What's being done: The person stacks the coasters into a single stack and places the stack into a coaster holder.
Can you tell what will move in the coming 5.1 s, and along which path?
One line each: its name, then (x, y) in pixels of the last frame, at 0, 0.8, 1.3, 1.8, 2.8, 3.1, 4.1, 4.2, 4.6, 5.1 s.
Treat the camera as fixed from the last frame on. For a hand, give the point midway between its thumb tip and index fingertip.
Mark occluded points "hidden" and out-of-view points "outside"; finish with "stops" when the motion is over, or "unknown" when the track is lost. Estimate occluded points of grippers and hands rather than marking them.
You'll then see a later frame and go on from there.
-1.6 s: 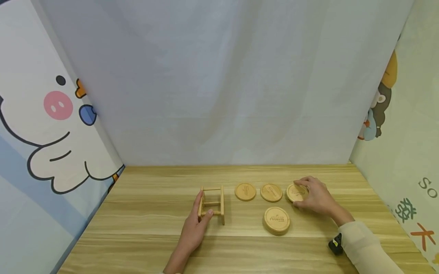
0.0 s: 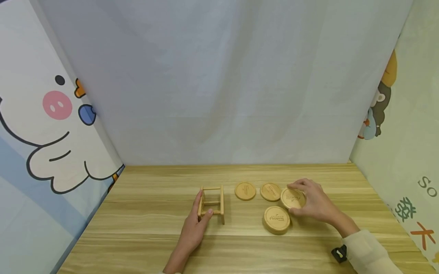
round bamboo coaster: (293, 199) (288, 204) (285, 208) (281, 212) (279, 216) stops
right hand: (281, 195) (276, 201) (274, 204) (270, 208) (268, 211) (267, 211) (266, 212) (266, 212) (265, 212) (265, 204)

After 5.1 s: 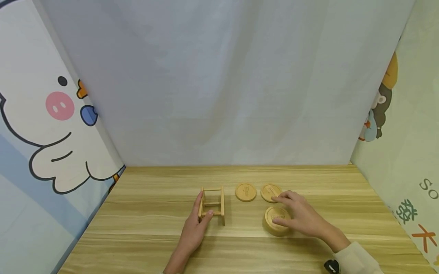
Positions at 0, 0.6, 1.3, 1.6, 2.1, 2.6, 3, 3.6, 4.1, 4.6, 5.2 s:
right hand: (266, 205) (267, 197) (267, 186) (267, 183) (267, 182) (267, 182) (266, 182) (264, 184) (264, 184) (263, 186) (263, 188)

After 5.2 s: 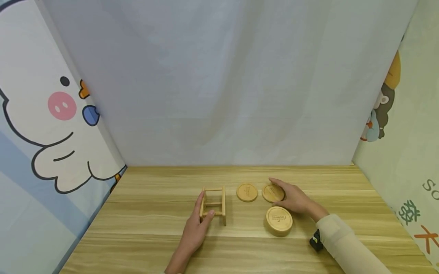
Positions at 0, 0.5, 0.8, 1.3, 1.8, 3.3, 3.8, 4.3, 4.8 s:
round bamboo coaster: (273, 193) (273, 194) (273, 195) (274, 195) (277, 194) (279, 193) (279, 196) (278, 200) (279, 205)
right hand: (264, 188) (264, 188) (264, 189) (265, 189) (267, 188) (269, 188) (268, 192) (267, 196) (266, 202)

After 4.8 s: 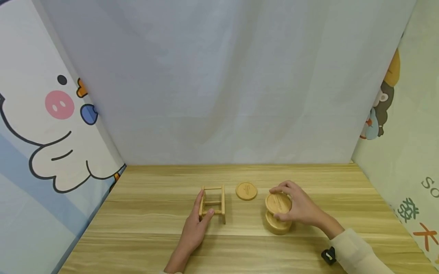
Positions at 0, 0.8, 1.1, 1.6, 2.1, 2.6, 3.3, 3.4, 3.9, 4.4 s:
round bamboo coaster: (278, 203) (278, 210) (278, 212) stops
right hand: (266, 200) (266, 208) (266, 209) (266, 212) (266, 212) (267, 211) (264, 207) (263, 204) (255, 197) (250, 192)

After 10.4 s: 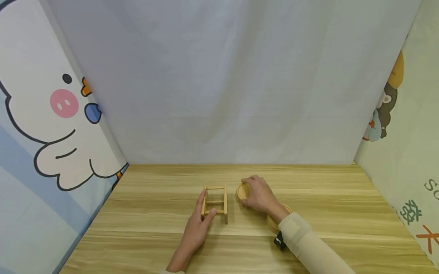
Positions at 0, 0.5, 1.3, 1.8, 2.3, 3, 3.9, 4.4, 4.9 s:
round bamboo coaster: (246, 192) (245, 188) (245, 185) (246, 185) (251, 189) (260, 198) (274, 205) (280, 210) (283, 212)
right hand: (238, 187) (237, 184) (237, 180) (236, 181) (242, 185) (249, 193) (263, 201) (268, 204) (271, 206)

